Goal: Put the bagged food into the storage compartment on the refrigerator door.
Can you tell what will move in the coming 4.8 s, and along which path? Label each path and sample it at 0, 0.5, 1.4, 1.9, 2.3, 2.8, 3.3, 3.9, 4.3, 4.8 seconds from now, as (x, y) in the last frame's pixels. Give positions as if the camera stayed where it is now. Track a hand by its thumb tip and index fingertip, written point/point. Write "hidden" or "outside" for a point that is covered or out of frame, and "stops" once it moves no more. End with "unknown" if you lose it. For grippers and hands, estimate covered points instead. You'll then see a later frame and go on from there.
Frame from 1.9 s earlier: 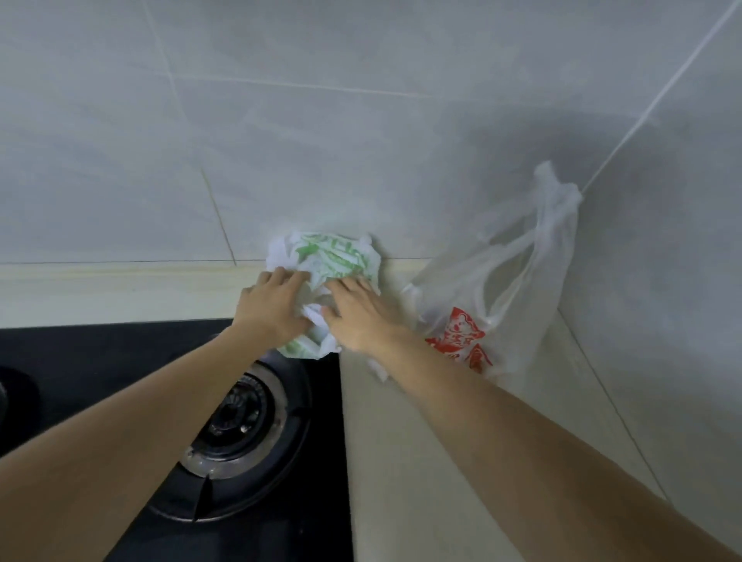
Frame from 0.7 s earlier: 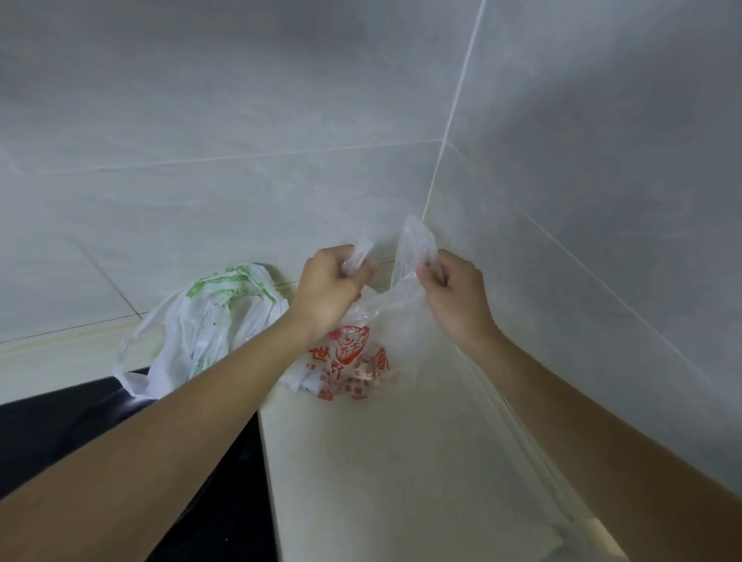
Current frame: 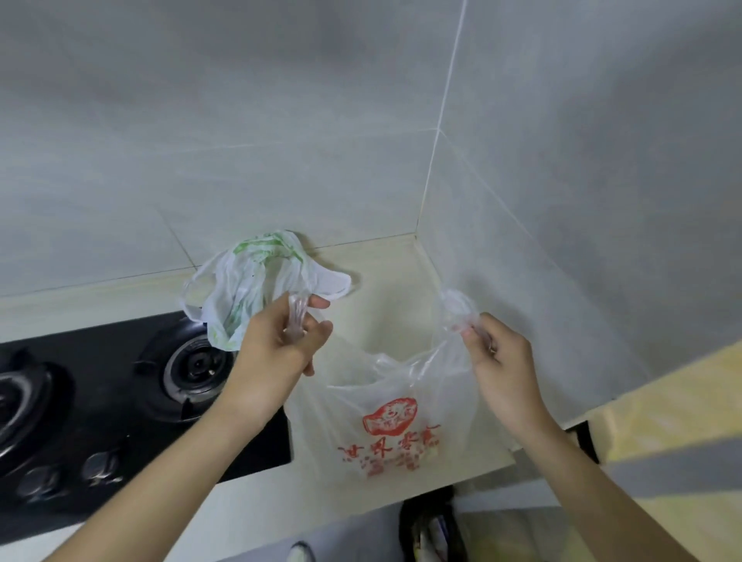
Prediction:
clear plastic bag with red print: (388, 408) (367, 421) (382, 423) (385, 428) (386, 440) (370, 414) (378, 425) (384, 443) (378, 441) (375, 408)
left hand: (324, 324)/(326, 310) (285, 333)/(289, 329) (299, 407)/(291, 395) (320, 425)/(333, 409) (314, 456)/(290, 419) (308, 398)/(325, 335) (344, 418)/(332, 429) (318, 466)/(301, 443) (322, 466)/(330, 381) (324, 425)/(325, 356)
right hand: (464, 329)/(468, 350) (433, 354)/(436, 341) (438, 381)/(428, 389) (458, 421)/(424, 426) (452, 500)/(408, 424) (426, 433)/(408, 340) (435, 406)/(415, 412) (441, 462)/(420, 410) (435, 465)/(413, 386) (436, 425)/(410, 367)

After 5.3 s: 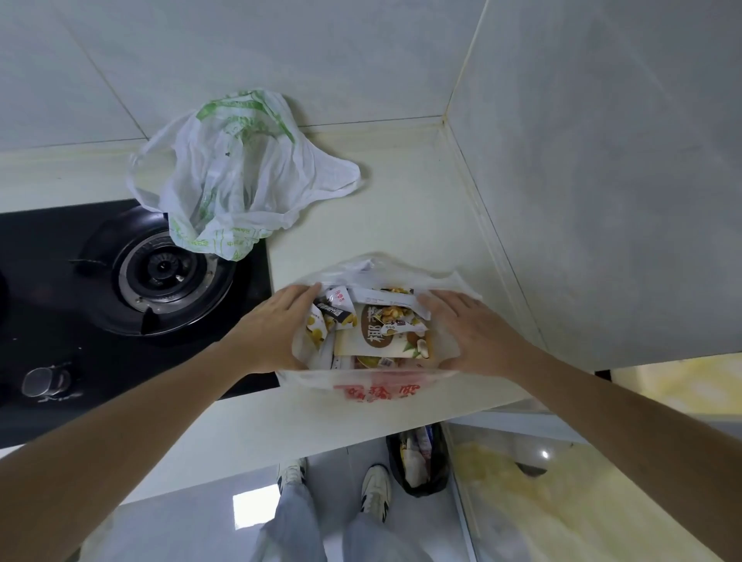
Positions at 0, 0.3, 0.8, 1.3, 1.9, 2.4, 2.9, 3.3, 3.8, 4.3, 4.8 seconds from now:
small yellow and white snack packet: (317, 326) (317, 326) (317, 326) (335, 324) outside hidden hidden hidden hidden hidden hidden
small yellow and white snack packet: (400, 320) (400, 320) (400, 320) (429, 321) outside hidden hidden hidden hidden hidden hidden
left hand: (311, 369)/(316, 281) (317, 350)/(324, 272) (310, 312)/(319, 305) (312, 320)/(322, 319) outside unknown
right hand: (433, 374)/(424, 293) (425, 371)/(419, 280) (404, 348)/(390, 306) (426, 313)/(423, 316) unknown

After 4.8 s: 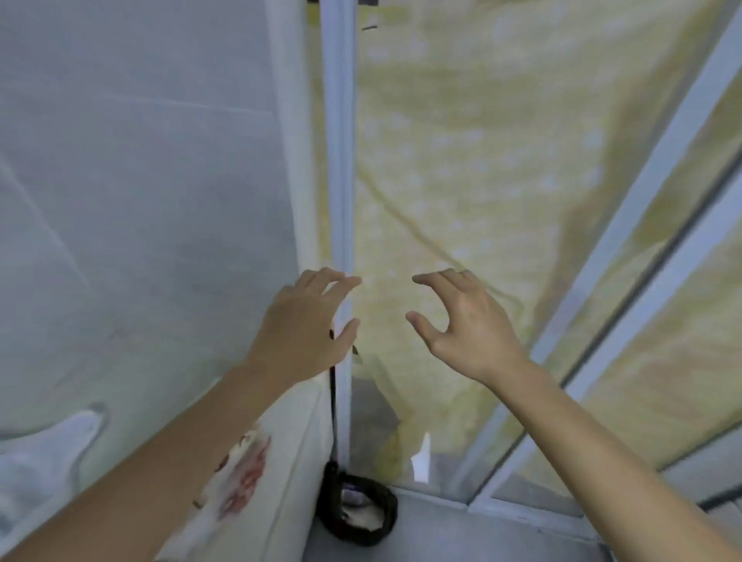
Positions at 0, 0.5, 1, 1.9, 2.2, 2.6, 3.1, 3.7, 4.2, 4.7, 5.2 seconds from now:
black stick sachet: (176, 468) (176, 468) (176, 468) (157, 405) (282, 303) (703, 302) outside outside hidden hidden hidden
beige snack pouch: (217, 458) (217, 458) (217, 458) (221, 361) (352, 301) outside hidden hidden hidden hidden hidden
left hand: (355, 321)/(356, 283) (172, 459)/(165, 437) (186, 498)/(171, 472) (176, 385)/(172, 386) (306, 292)/(299, 289) outside/(739, 298) unknown
right hand: (410, 312)/(418, 280) (217, 427)/(206, 416) (219, 488)/(199, 460) (235, 345)/(226, 351) (365, 285)/(370, 299) outside unknown

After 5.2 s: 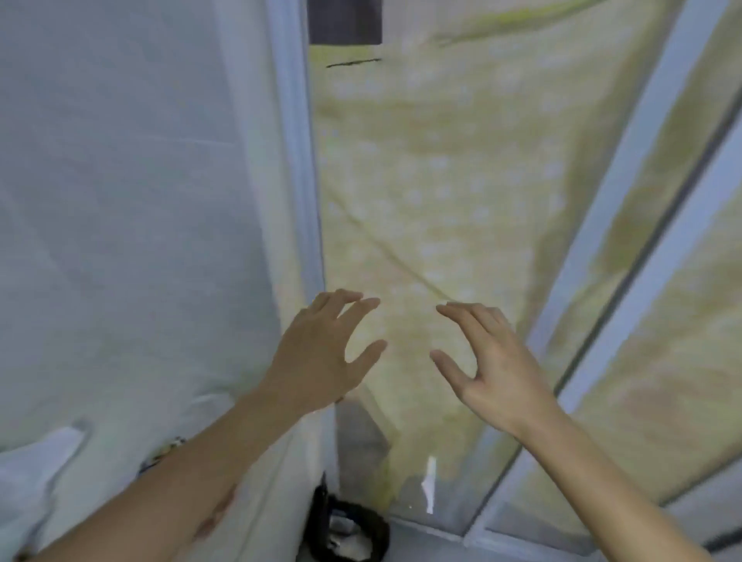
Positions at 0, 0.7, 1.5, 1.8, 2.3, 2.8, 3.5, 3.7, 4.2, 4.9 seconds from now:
small yellow and white snack packet: (140, 503) (140, 503) (153, 492) (137, 461) (263, 325) outside hidden hidden hidden hidden
small yellow and white snack packet: (203, 477) (203, 477) (206, 465) (195, 430) (304, 337) outside hidden hidden hidden hidden
left hand: (383, 336)/(375, 301) (148, 503)/(146, 484) (150, 511)/(146, 486) (134, 467)/(138, 446) (254, 326)/(268, 314) outside unknown
right hand: (434, 349)/(440, 310) (195, 464)/(182, 452) (218, 479)/(206, 464) (200, 437)/(193, 424) (312, 354)/(308, 332) outside unknown

